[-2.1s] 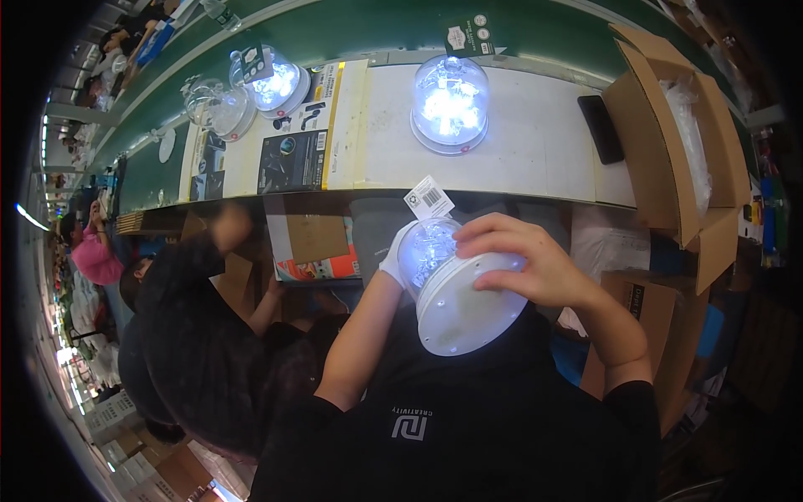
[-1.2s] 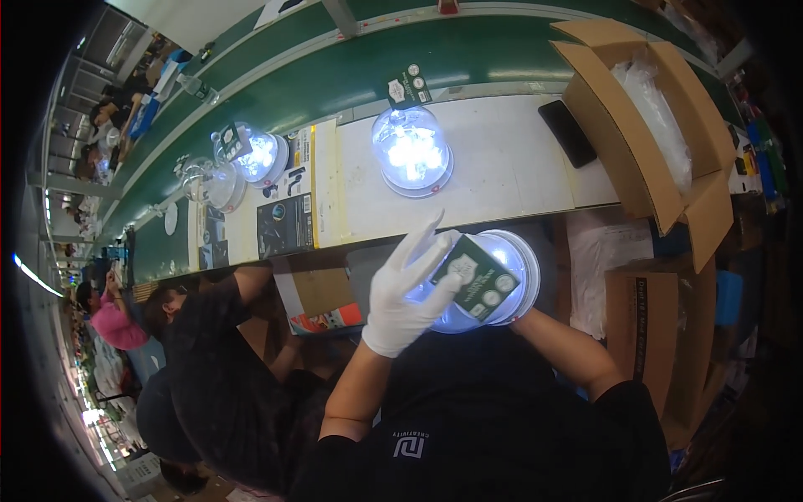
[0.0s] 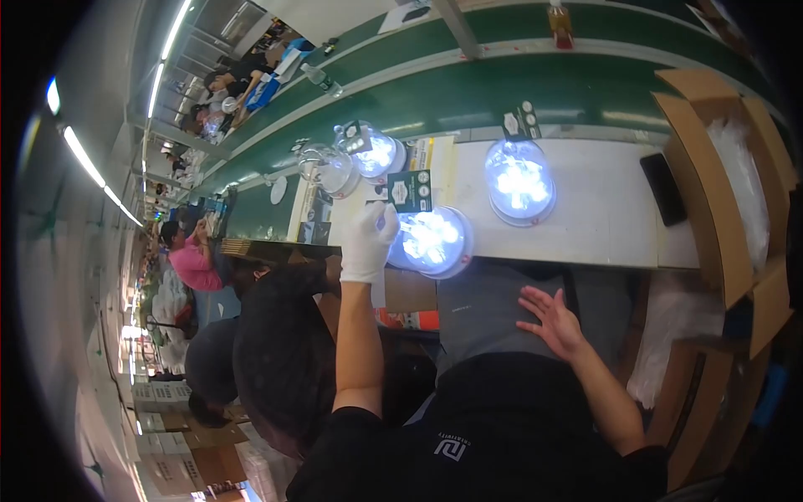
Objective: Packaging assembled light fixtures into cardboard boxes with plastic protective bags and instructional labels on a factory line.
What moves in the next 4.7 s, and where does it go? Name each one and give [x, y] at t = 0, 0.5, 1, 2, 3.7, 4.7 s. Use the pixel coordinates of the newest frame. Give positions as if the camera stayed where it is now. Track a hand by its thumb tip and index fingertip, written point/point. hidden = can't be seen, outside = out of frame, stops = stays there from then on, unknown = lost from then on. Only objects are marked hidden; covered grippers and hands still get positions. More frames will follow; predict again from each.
clear dome lamp with green tag: [427, 240] [428, 204] [405, 204] stops
clear dome lamp with green tag: [521, 181] [521, 181] [521, 181] [523, 183] [463, 313] [527, 261]
left hand: [390, 208]/[384, 218] [405, 170]/[399, 175] [428, 245]/[402, 224] [522, 166]/[507, 135] [414, 257]/[432, 241] [541, 210]/[544, 194]
right hand: [562, 288]/[526, 288] [561, 284]/[524, 293] [558, 279]/[521, 291] [552, 277]/[519, 292] [494, 396]/[513, 307] [577, 248]/[546, 250]

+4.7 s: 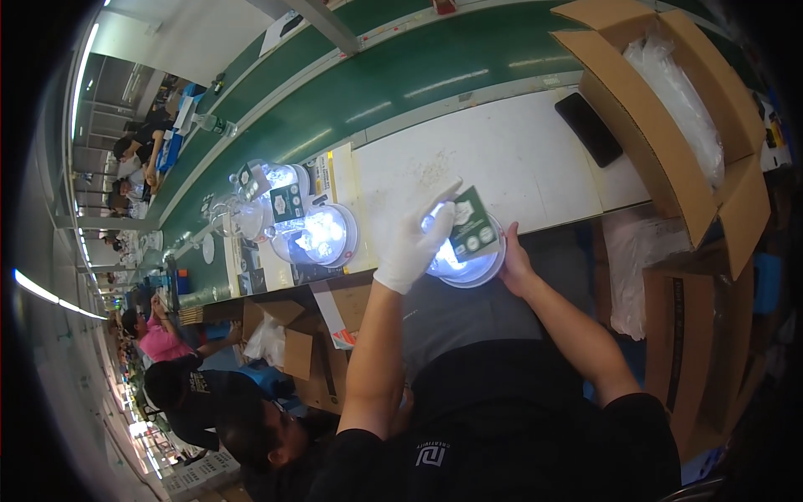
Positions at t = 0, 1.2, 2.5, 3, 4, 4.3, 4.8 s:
clear dome lamp with green tag: [465, 245] [476, 210] [475, 210] [470, 218] [427, 253] [434, 230] [436, 226]
left hand: [452, 206]/[453, 185] [495, 225]/[494, 205] [471, 203]/[435, 171] [434, 239]/[417, 217] [435, 223]/[455, 212] [382, 231]/[395, 204] [421, 238]/[388, 207]
right hand: [512, 219]/[480, 229] [509, 224]/[487, 226] [496, 218]/[476, 217] [507, 215]/[471, 228] [491, 223]/[463, 234] [492, 223]/[454, 237] [488, 220]/[449, 234]

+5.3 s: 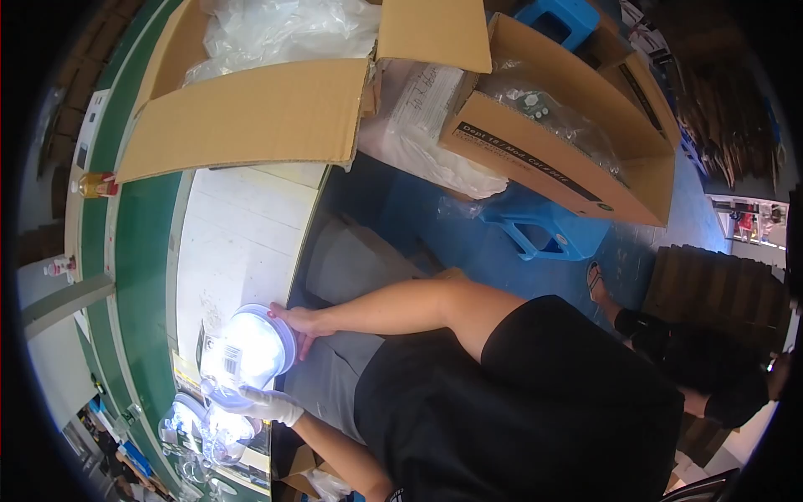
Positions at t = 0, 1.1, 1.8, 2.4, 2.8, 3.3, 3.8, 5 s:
clear dome lamp with green tag: [247, 351] [258, 345] [273, 326] [271, 323] [272, 320] [263, 336] [267, 332] outside
left hand: [239, 381]/[214, 388] [279, 345]/[260, 320] [267, 398]/[246, 385] [225, 347]/[211, 356] [239, 336]/[203, 331] [223, 358]/[204, 348] [238, 354]/[225, 351] outside
right hand: [275, 302]/[274, 324] [281, 293]/[289, 326] [282, 290]/[289, 319] [285, 282]/[292, 310] [286, 279]/[293, 308] [282, 288]/[288, 314] [285, 288]/[291, 321] [298, 339]/[308, 349]

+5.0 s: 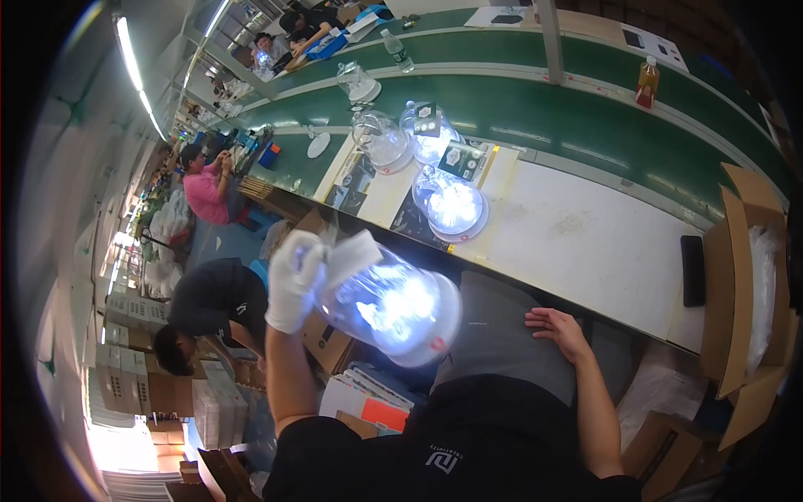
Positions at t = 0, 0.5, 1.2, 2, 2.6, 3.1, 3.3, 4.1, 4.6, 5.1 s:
clear dome lamp with green tag: [450, 203] [450, 203] [450, 203] [450, 203] [450, 203] [450, 203] [445, 204] [406, 193] stops
clear dome lamp with green tag: [389, 305] [361, 187] [352, 188] [351, 187] [349, 179] stops
left hand: [320, 243]/[321, 247] [338, 163]/[332, 164] [334, 161]/[333, 158] [330, 167]/[330, 161] [322, 165]/[314, 152] [509, 229]/[514, 218] [490, 217]/[488, 205] [445, 217]/[450, 201] [448, 220]/[456, 203] [484, 103]/[487, 83]
right hand: [551, 306]/[532, 309] [551, 310]/[537, 311] [552, 311]/[540, 311] [554, 311]/[542, 313] [552, 311]/[540, 313] [558, 301]/[539, 310] [569, 300]/[545, 307] [569, 298]/[544, 307] [564, 298]/[549, 299] [552, 234]/[564, 217]

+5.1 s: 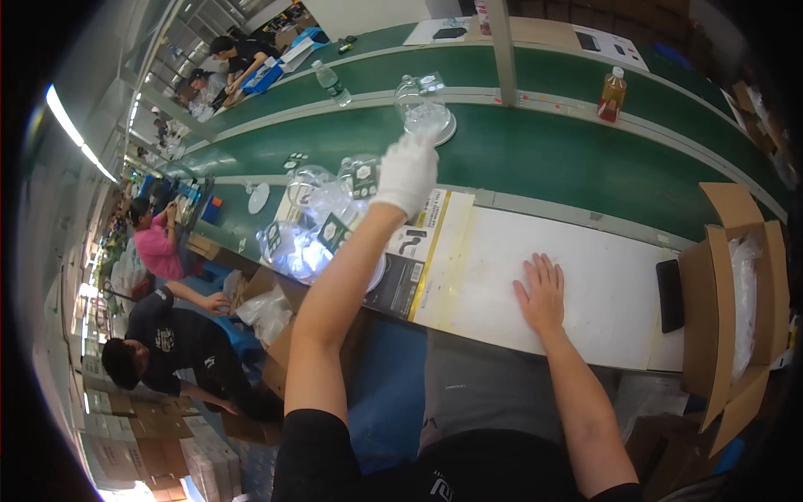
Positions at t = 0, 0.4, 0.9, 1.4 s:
clear dome lamp with green tag: [425, 109] [446, 112] [473, 119] [550, 286]
left hand: [430, 153]/[433, 128] [423, 84]/[427, 68] [457, 100]/[464, 88] [513, 217]/[510, 195]
right hand: [517, 284]/[529, 263] [519, 285]/[529, 267] [514, 288]/[525, 269] [503, 337]/[520, 306]

